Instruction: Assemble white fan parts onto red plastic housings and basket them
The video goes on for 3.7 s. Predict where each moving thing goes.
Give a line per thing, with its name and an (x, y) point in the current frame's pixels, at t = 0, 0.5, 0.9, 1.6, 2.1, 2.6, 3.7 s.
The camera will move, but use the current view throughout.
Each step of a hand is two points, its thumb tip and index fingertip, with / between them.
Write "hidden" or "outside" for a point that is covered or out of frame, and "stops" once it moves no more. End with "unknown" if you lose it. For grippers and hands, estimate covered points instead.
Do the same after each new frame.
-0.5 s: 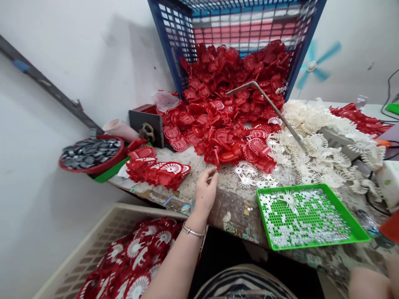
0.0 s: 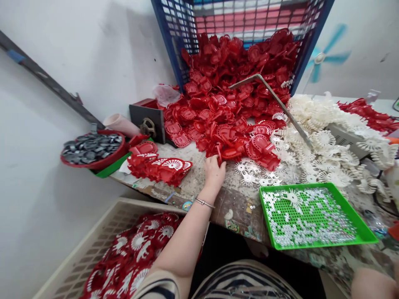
red plastic housing: (218, 154) (213, 167) (238, 186) (247, 204) (253, 222) (254, 222) (242, 218)
white plastic fan part: hidden (359, 249) (272, 212) (283, 218) (260, 212) (258, 209) (244, 210)
left hand: (223, 163)/(221, 157) (211, 171)/(214, 168) (233, 190)/(230, 190) (242, 198)/(238, 185) (246, 197)/(249, 201) (241, 198)/(253, 202) (246, 210)/(247, 189)

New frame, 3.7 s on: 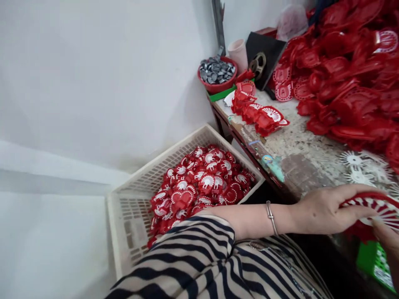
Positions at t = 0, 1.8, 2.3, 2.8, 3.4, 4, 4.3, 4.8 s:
red plastic housing: (371, 216) (289, 153) stops
white plastic fan part: (377, 210) (291, 148) stops
red plastic housing: hidden hidden (344, 187) (347, 190) (376, 208) (373, 211) (366, 208) (356, 211)
white plastic fan part: hidden hidden hidden outside outside (377, 202) (373, 201) (362, 205)
left hand: (374, 212)/(388, 191) (374, 181)/(365, 161) (350, 178)/(339, 168) (352, 185)/(342, 171) (368, 215)/(363, 184) (373, 207)/(371, 191) (364, 196)/(359, 187) (363, 202)/(355, 188)

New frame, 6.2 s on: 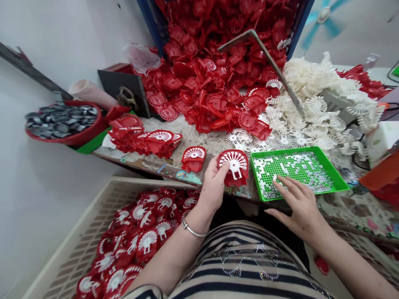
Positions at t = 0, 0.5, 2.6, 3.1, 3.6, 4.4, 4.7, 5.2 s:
red plastic housing: (233, 168) (231, 165) (252, 184) (254, 190) stops
white plastic fan part: (233, 159) (231, 158) (253, 175) (255, 181) stops
white pronged fan part: (234, 166) (232, 163) (253, 180) (255, 186) stops
orange electric screwdriver: (382, 173) (382, 173) (382, 173) (382, 173) (364, 150) (333, 109) (308, 102) (300, 102)
green perforated tray: (295, 173) (290, 165) (283, 163) stops
left hand: (231, 161)/(229, 155) (229, 159)/(227, 154) (252, 173)/(248, 168) (254, 179)/(251, 174) (256, 179)/(252, 176) (254, 179)/(251, 176) stops
right hand: (270, 202)/(272, 181) (260, 184)/(263, 187) (279, 185)/(292, 159) unknown

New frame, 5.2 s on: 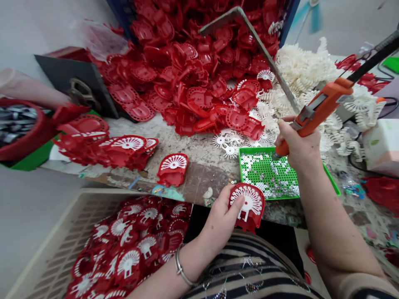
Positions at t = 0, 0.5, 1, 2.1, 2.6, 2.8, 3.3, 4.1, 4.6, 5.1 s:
right hand: (277, 122)/(284, 121) (279, 122)/(286, 120) (280, 121)/(287, 120) (259, 170)/(268, 161) (257, 174)/(266, 165) (253, 176)/(265, 166) (253, 179)/(260, 170) (257, 175)/(263, 167) (256, 178)/(262, 168) (259, 176)/(266, 165)

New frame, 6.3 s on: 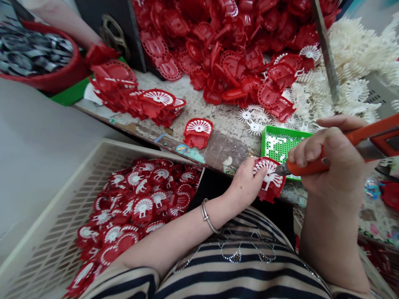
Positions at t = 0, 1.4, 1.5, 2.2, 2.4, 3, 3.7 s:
orange electric screwdriver: (362, 140) (359, 140) (358, 139) (356, 135) (356, 131) (357, 128) (352, 128)
left hand: (264, 169)/(265, 165) (264, 168)/(265, 165) (264, 168)/(265, 165) (264, 167)/(262, 151) (263, 167)/(264, 152) (266, 168)/(283, 163) (265, 168)/(281, 162)
right hand: (317, 132)/(328, 124) (313, 132)/(323, 124) (310, 132)/(321, 124) (302, 129)/(309, 126) (302, 127)/(308, 128) (299, 125)/(306, 129) (296, 124)/(305, 132)

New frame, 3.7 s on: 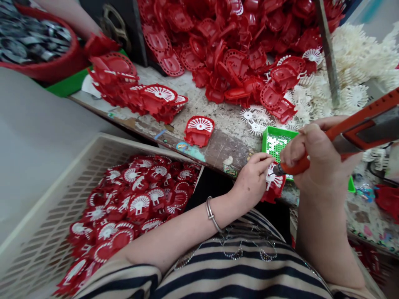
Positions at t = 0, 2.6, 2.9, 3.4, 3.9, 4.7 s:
red plastic housing: (199, 131) (199, 131) (203, 134) (211, 141) (232, 160) (224, 158)
white plastic fan part: (200, 125) (200, 125) (203, 127) (212, 133) (233, 153) (224, 150)
orange electric screwdriver: (355, 132) (344, 206) outside outside (389, 193) (389, 193)
left hand: (266, 168)/(282, 163) (175, 141)/(170, 126) (202, 127)/(190, 109) (215, 134)/(205, 120) (237, 154)/(228, 138) (222, 150)/(218, 138)
right hand: (301, 126)/(310, 134) (325, 162)/(336, 159) unknown

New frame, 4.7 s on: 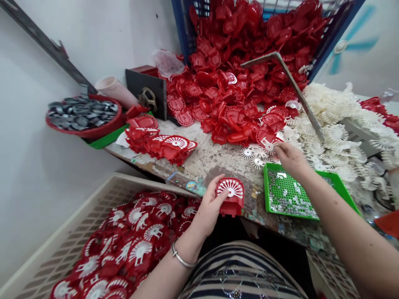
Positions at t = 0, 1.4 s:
red plastic housing: (230, 196) (252, 210)
white plastic fan part: (230, 189) (251, 202)
white pronged fan part: (270, 146) (251, 207)
left hand: (228, 189)/(224, 176) (248, 200)/(246, 187)
right hand: (273, 147)/(271, 151) (249, 219)/(253, 196)

